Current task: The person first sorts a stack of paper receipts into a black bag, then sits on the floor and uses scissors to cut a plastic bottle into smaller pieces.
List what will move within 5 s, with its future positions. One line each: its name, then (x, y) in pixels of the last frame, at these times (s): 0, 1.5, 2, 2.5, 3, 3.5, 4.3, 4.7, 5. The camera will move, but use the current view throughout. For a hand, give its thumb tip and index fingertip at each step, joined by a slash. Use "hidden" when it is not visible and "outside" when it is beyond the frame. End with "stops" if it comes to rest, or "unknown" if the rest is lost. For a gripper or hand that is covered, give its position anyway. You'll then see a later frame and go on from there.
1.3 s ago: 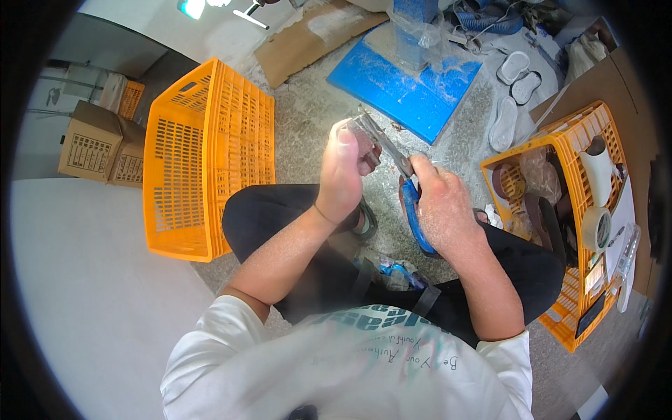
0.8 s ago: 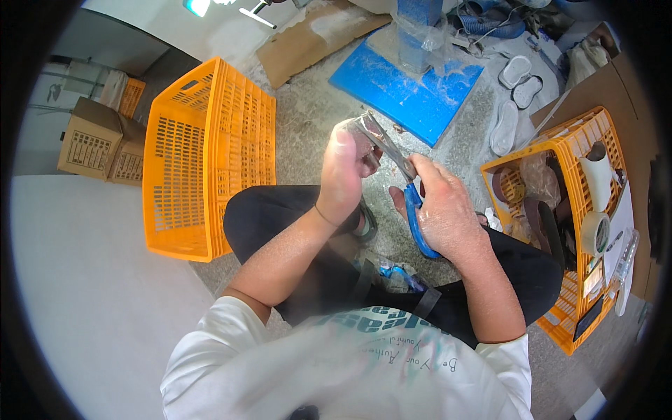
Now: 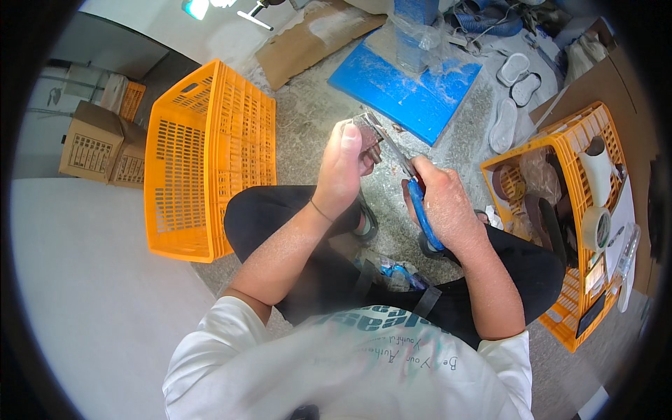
small cylindrical sanding drum: (362, 140) (357, 139) (360, 139) (347, 137) (350, 138) (350, 137) (352, 134) (345, 138) (344, 139)
left hand: (349, 125)/(367, 128) (336, 124)/(360, 123) (343, 130)/(358, 121) (328, 125)/(348, 119) (337, 127)/(348, 117) (337, 124)/(351, 119) (338, 123)/(352, 116) (325, 130)/(343, 113) (327, 139)/(341, 112)
right hand: (410, 182)/(418, 176) (411, 186)/(414, 161) (405, 191)/(414, 180) (402, 192)/(410, 170) (405, 195)/(418, 189) (397, 198)/(408, 195) (401, 196)/(405, 189) (400, 195)/(410, 184) (396, 203)/(401, 195)

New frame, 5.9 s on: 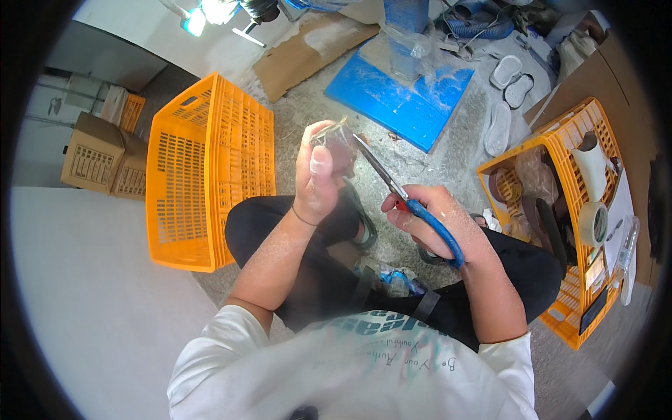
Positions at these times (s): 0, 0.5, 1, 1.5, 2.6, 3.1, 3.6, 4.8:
scissors with blue and red handles: (400, 195) (395, 181) (389, 189) (390, 190) (386, 188) (392, 188) (392, 180) (388, 180)
left hand: (315, 149)/(335, 124) (297, 134)/(348, 114) (306, 130)/(339, 131) (307, 129)/(342, 132) (300, 128)/(337, 134) (308, 124)/(346, 129) (305, 120)/(349, 129) (305, 128)/(336, 130)
right hand: (393, 219)/(392, 213) (401, 196)/(406, 178) (388, 200)/(397, 193) (387, 207)/(391, 197) (388, 205)/(391, 190) (396, 206)/(392, 186) (396, 198)/(395, 176) (391, 194)/(395, 168)

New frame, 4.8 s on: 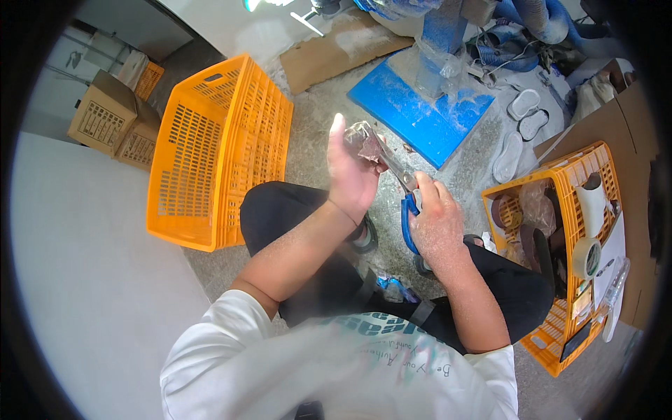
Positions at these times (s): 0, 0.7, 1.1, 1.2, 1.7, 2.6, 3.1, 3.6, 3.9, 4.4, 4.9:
scissors with blue and red handles: (408, 187) (411, 195) (416, 186) (412, 186) (407, 193) (408, 190) (423, 190) (408, 186) (404, 190) (417, 185) (416, 182)
reddish-brown sandpaper strip: hidden hidden hidden hidden (377, 158) (364, 166) (408, 151) (348, 170) (350, 174) (357, 157) (353, 161)
left hand: (339, 123)/(368, 131) (343, 130)/(370, 136) (336, 123)/(375, 126) (349, 130)/(373, 127) (337, 135)/(367, 127) (340, 135)/(363, 128) (341, 131)/(382, 125) (324, 135)/(360, 125) (333, 132)/(362, 136) (342, 115)/(380, 120) (347, 133)/(366, 125)
right hand: (409, 201)/(416, 177) (404, 213)/(405, 204) (417, 200)/(420, 190) (413, 202)/(418, 184) (402, 204)/(408, 193) (411, 204)/(416, 182) (413, 208)/(415, 196) (411, 200)/(422, 169) (402, 205)/(411, 183) (412, 200)/(420, 181) (418, 196)/(430, 167)

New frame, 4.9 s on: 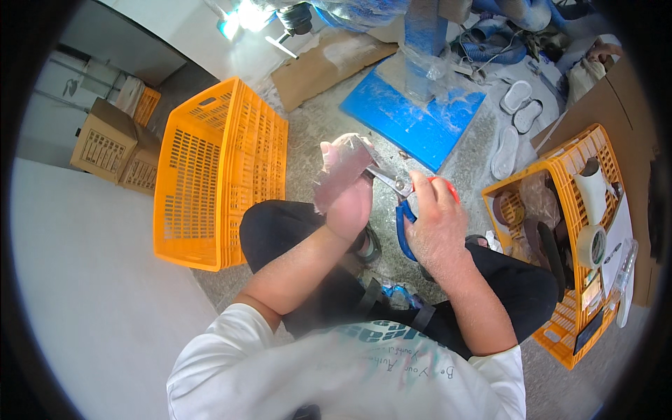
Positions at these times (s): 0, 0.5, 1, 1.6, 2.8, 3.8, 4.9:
scissors with blue and red handles: (404, 190) (409, 201) (417, 193) (411, 193) (412, 191) (407, 208) (437, 207)
small cylindrical sanding drum: (354, 152) (353, 159) (360, 155) (365, 168) (364, 171) (372, 174) (360, 160)
reddish-brown sandpaper strip: (340, 175) (372, 171) (329, 132) (335, 149) (349, 162) (383, 133) (410, 206)
left hand: (332, 149)/(350, 139) (324, 136)/(355, 133) (338, 133)/(376, 142) (345, 142)/(369, 151) (359, 153)/(380, 162) (360, 155)/(372, 167) (335, 136)/(373, 149)
right hand: (408, 203)/(417, 173) (405, 213)/(411, 205) (417, 212)/(426, 188) (421, 214)/(422, 177) (416, 207)/(422, 175) (402, 227)/(398, 230) (435, 207)/(419, 207)

